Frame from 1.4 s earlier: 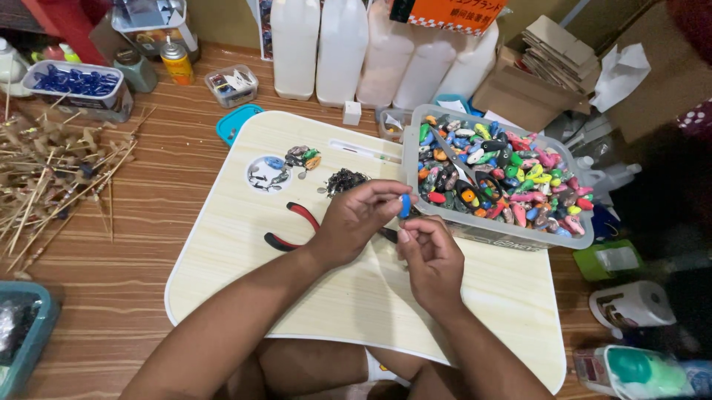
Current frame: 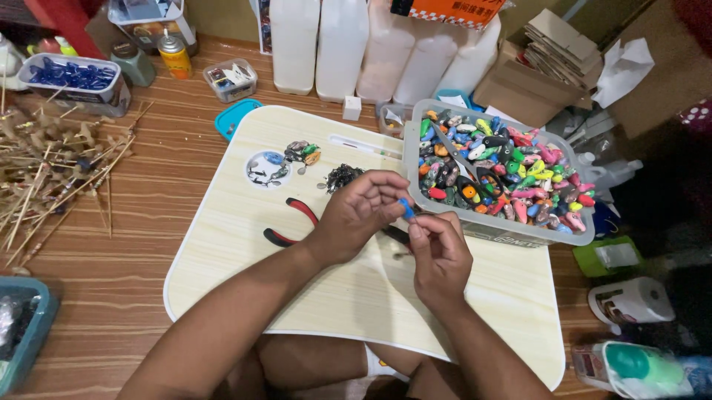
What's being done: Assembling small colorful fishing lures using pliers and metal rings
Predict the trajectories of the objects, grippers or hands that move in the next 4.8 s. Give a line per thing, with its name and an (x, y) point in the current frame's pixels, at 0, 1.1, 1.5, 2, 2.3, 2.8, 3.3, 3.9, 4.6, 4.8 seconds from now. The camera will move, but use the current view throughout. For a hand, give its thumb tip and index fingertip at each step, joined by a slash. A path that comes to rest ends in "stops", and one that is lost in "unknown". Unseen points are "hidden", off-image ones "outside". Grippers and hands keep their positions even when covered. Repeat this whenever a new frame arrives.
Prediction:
small blue fishing lure: (407, 209) (395, 188) (410, 206) (415, 214) (416, 216) (416, 219) (414, 221) (407, 228) (392, 205) (393, 211)
left hand: (402, 207)/(406, 179) (385, 184)/(399, 166) (398, 200)/(413, 186) (405, 212)/(421, 199) (408, 217)/(422, 204) (408, 218)/(421, 205) (408, 217)/(419, 206) (400, 220)/(404, 216) (406, 212)/(390, 190) (409, 217)/(390, 198)
right hand: (412, 226)/(408, 220) (413, 227)/(412, 215) (415, 230)/(414, 219) (418, 231)/(419, 226) (418, 230)/(419, 225) (418, 233)/(419, 229) (416, 235)/(413, 231) (407, 240)/(404, 233) (389, 241)/(391, 232) (389, 242)/(395, 235)

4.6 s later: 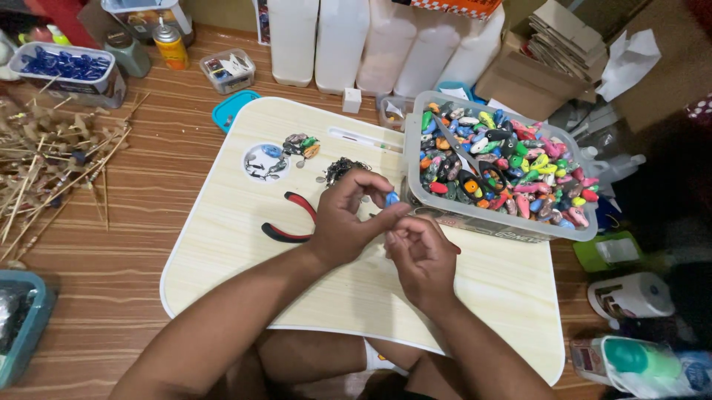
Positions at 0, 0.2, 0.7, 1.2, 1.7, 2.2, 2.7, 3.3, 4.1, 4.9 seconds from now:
small blue fishing lure: (392, 200) (393, 206) (376, 184) (404, 211) (392, 216) (398, 212) (397, 215) (397, 215) (390, 226) (382, 226)
left hand: (406, 207)/(390, 185) (409, 213)/(390, 193) (391, 186)/(377, 175) (410, 218)/(409, 203) (403, 219)/(398, 212) (397, 214)/(407, 201) (404, 222)/(408, 208) (405, 221)/(405, 210) (397, 238)/(398, 229) (391, 240)/(393, 231)
right hand: (388, 237)/(391, 227) (388, 238)/(395, 230) (377, 236)/(382, 228) (417, 222)/(421, 209) (468, 216)/(470, 213) (412, 220)/(415, 196) (415, 218)/(413, 211) (421, 216)/(419, 212) (417, 232)/(421, 245) (417, 240)/(411, 245)

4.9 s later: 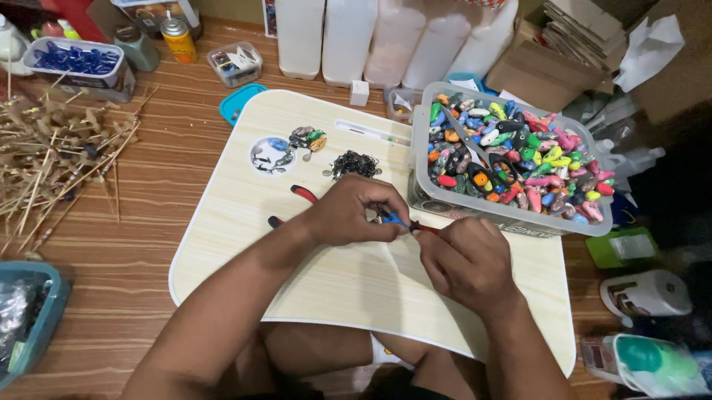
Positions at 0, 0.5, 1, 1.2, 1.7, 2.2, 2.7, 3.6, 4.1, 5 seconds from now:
small blue fishing lure: (392, 219) (395, 216) (402, 214) (405, 218) (431, 203) (438, 204) (432, 209) (432, 203) (436, 203) (416, 226)
left hand: (401, 234)/(402, 225) (402, 231)/(403, 222) (413, 228)/(414, 213) (406, 236)/(423, 182) (408, 200)/(415, 185) (408, 204)/(421, 197) (416, 212)/(420, 207) (413, 201)/(421, 194) (416, 204)/(425, 199) (421, 214)/(427, 208)
right hand: (427, 233)/(420, 239) (437, 232)/(429, 235) (419, 230)/(412, 212) (420, 223)/(414, 211) (445, 206)/(444, 197) (439, 209)/(438, 193) (431, 214)/(429, 199) (442, 212)/(446, 200) (458, 208)/(458, 203) (434, 218)/(431, 213)

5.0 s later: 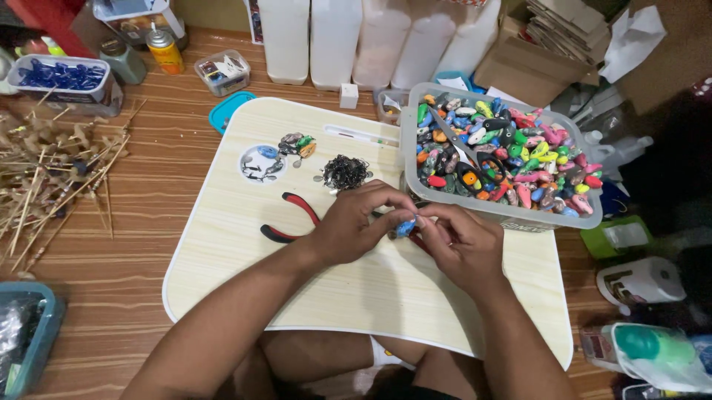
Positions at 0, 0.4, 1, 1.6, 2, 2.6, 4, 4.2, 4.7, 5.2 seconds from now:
small blue fishing lure: (405, 228) (403, 224) (411, 220) (416, 215) (407, 223) (410, 216) (403, 200) (405, 219) stops
left hand: (410, 216)/(415, 210) (407, 210)/(411, 209) (412, 213)/(414, 210) (411, 213)/(412, 215) (406, 212)/(408, 210) (412, 227)/(399, 210) (404, 207)/(406, 179) (405, 211)/(416, 203) (402, 211)/(402, 208) (402, 207)/(403, 210)
right hand: (422, 219)/(419, 214) (423, 216)/(420, 213) (426, 213)/(426, 210) (432, 211)/(430, 211) (433, 210)/(432, 208) (425, 211)/(417, 205) (414, 217)/(414, 211) (423, 216)/(423, 212) (419, 220)/(417, 209) (420, 219)/(416, 208)

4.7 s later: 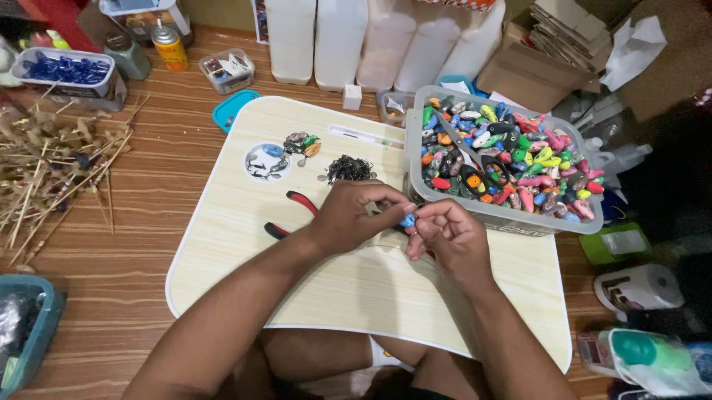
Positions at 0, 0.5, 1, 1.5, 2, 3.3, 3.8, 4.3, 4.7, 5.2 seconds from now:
small blue fishing lure: (408, 220) (410, 218) (408, 218) (416, 211) (415, 215) (418, 212) (416, 204) (418, 201) (415, 202) (416, 209)
left hand: (408, 212)/(408, 209) (408, 208)/(409, 211) (407, 207)/(402, 215) (416, 224)/(423, 203) (414, 223)/(423, 208) (411, 221)/(423, 198) (405, 205)/(417, 186) (412, 216)/(419, 187) (414, 214)/(415, 188) (417, 218)/(419, 198)
right hand: (423, 221)/(421, 211) (424, 221)/(420, 210) (418, 226)/(417, 211) (432, 223)/(437, 206) (431, 227)/(435, 211) (426, 230)/(436, 213) (420, 224)/(430, 216) (426, 214)/(425, 209) stops

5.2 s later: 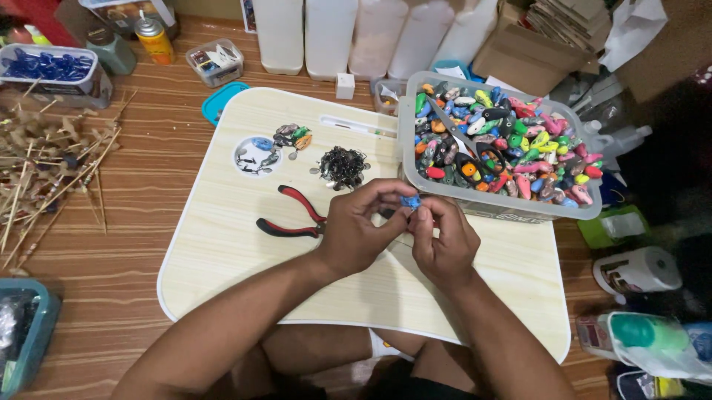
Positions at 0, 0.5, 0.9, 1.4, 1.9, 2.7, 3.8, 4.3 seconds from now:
right hand: (422, 207)/(415, 203) (430, 209)/(431, 193) (422, 219)/(429, 200) (424, 220)/(428, 201) (424, 219)/(428, 201) (425, 218)/(430, 198) (415, 229)/(434, 215) (425, 222)/(437, 202)

